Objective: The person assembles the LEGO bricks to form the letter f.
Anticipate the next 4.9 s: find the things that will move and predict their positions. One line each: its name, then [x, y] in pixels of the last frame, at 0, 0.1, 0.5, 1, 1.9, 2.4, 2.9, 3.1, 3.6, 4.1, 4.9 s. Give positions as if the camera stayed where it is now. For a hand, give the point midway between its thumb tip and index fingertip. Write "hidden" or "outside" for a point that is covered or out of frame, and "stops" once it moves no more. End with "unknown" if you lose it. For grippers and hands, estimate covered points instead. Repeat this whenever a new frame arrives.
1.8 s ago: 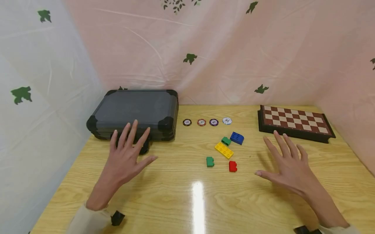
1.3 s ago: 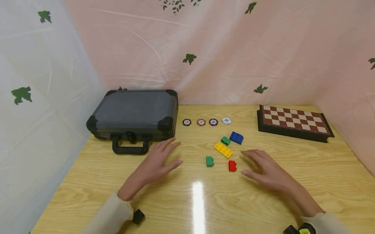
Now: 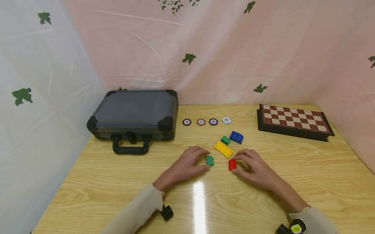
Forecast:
small red LEGO brick: [233, 165] [233, 165] [232, 165] [233, 164] [232, 163] [229, 163] [224, 162] [221, 160] [214, 159] stops
right hand: [233, 166] [233, 166] [233, 166] [233, 166] [233, 164] [229, 164] [224, 163] [221, 162] [214, 161] [212, 158] [210, 160]

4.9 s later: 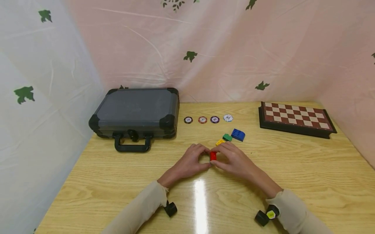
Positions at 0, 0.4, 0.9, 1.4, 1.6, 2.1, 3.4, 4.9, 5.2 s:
right hand: [211, 158] [211, 158] [211, 157] [211, 156] [211, 156] [212, 157] [212, 157] [231, 147] [230, 148]

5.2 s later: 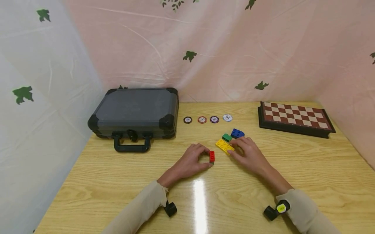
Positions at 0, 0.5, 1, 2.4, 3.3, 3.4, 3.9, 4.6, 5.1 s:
flat yellow LEGO plate: [224, 147] [224, 146] [224, 147] [228, 146] [221, 150] [220, 150] [216, 154] stops
right hand: [230, 148] [227, 149] [227, 149] [230, 146] [223, 151] [223, 152] [219, 155] stops

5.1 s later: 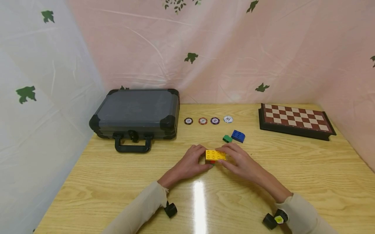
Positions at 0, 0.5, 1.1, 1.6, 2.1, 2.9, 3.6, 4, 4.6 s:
right hand: [218, 156] [218, 157] [217, 156] [218, 157] [217, 157] [230, 143] [229, 136] [228, 138] [226, 140]

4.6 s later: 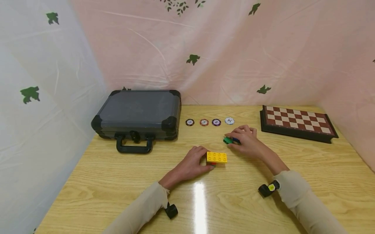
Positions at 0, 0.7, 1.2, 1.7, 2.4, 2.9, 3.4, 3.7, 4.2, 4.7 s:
small green LEGO brick: [228, 140] [228, 141] [228, 144] [226, 147] [222, 150] [219, 152] [217, 153] stops
right hand: [227, 141] [228, 143] [227, 146] [225, 149] [220, 151] [216, 154] stops

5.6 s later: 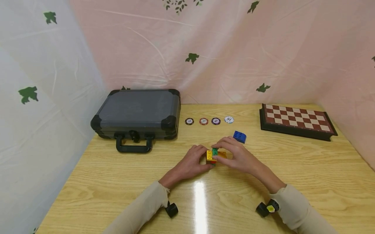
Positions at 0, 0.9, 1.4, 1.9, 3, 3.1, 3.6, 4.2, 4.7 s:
right hand: [214, 154] [214, 153] [214, 154] [214, 154] [213, 154] [215, 152] [228, 142] [239, 135] [240, 136]

